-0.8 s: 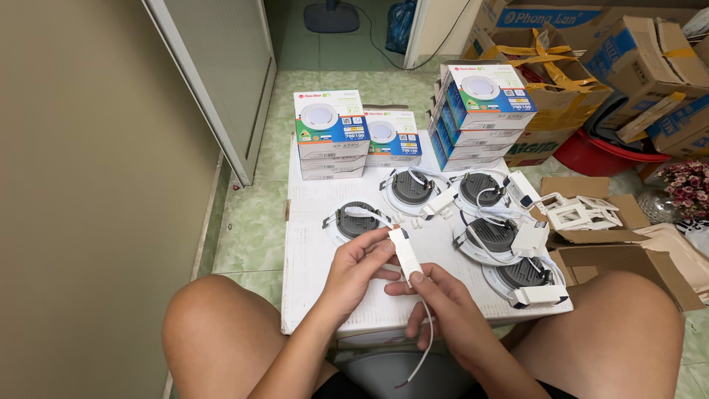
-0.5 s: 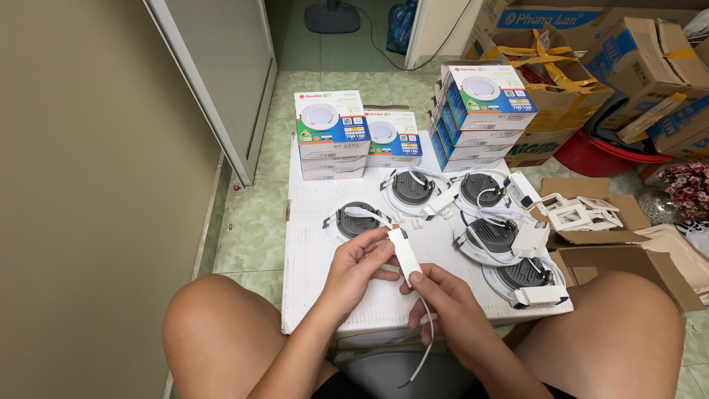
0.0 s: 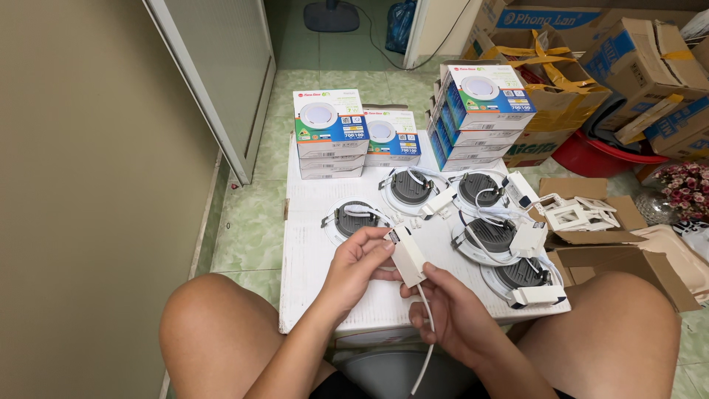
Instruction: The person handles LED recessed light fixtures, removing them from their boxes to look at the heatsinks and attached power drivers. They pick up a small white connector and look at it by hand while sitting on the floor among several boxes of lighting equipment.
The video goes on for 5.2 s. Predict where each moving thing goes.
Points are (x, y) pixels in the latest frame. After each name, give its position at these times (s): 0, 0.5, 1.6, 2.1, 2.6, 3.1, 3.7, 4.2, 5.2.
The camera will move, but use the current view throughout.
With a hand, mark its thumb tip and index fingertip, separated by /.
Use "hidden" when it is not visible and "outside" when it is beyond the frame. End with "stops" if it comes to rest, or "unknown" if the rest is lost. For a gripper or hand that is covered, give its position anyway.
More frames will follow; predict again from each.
white LED driver box with cable: (408, 257) (407, 258) (406, 256) (400, 256) (398, 257) (394, 257) (394, 252) (391, 251) (376, 253)
left hand: (390, 245)/(393, 237) (392, 246)/(386, 243) (390, 242)/(391, 244) (391, 246)/(395, 244) (389, 246)/(403, 244) (387, 246)/(402, 231) (391, 246)/(388, 246) (397, 250)/(392, 237) (374, 237)/(373, 231)
right hand: (426, 266)/(404, 274) (424, 267)/(383, 286) (422, 270)/(395, 275) (420, 272)/(391, 279) (413, 276)/(408, 285) (419, 271)/(391, 276) (408, 275)/(406, 271) (401, 276)/(408, 262) (411, 270)/(390, 252)

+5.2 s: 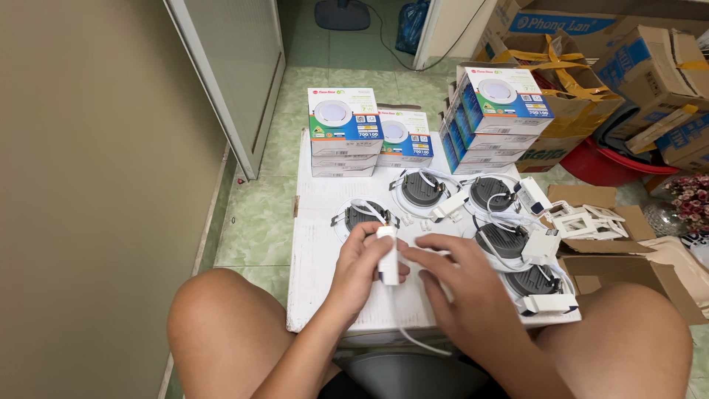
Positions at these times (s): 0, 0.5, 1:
white LED driver box with cable: (388, 255) (406, 248) (405, 220)
left hand: (387, 239)/(386, 232) (381, 231)/(383, 231) (410, 259)/(380, 207)
right hand: (426, 274)/(406, 255) (407, 261)/(407, 234) (397, 243)/(415, 212)

